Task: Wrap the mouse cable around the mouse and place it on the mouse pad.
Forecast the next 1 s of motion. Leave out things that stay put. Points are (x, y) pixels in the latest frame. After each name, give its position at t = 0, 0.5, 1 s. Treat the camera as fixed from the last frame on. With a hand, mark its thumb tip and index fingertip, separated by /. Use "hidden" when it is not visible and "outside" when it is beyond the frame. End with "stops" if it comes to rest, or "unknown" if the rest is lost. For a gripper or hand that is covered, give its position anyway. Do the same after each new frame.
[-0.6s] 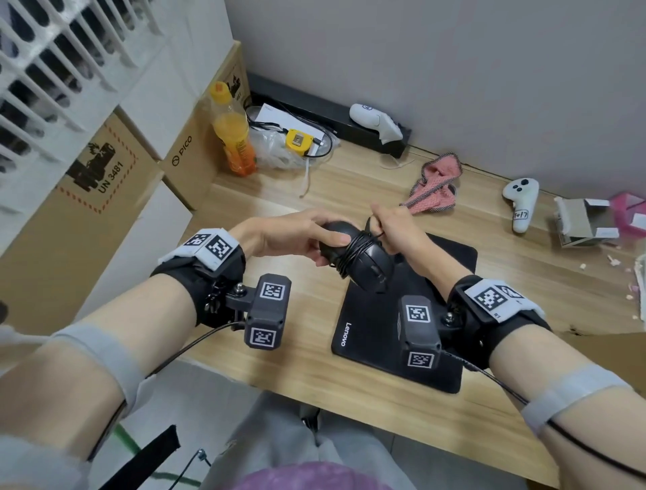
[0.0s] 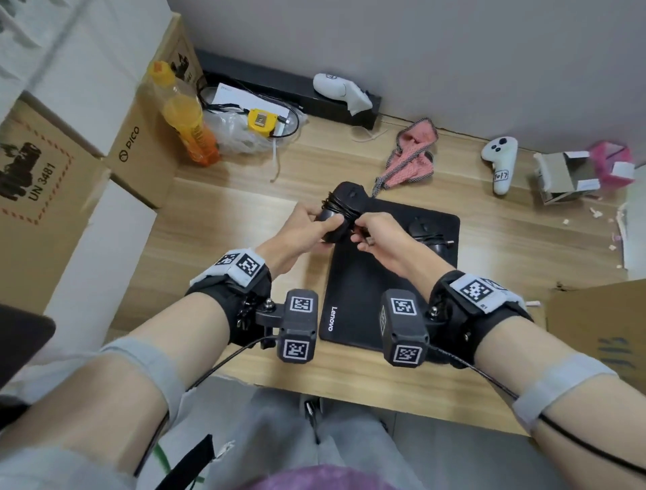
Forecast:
black mouse wrapped in its cable: (342, 210) (372, 237) (378, 242)
left hand: (343, 217)/(332, 218) (369, 250)/(355, 241) (356, 244)/(347, 236)
right hand: (356, 226)/(351, 224) (389, 248)/(388, 236) (396, 239)/(388, 232)

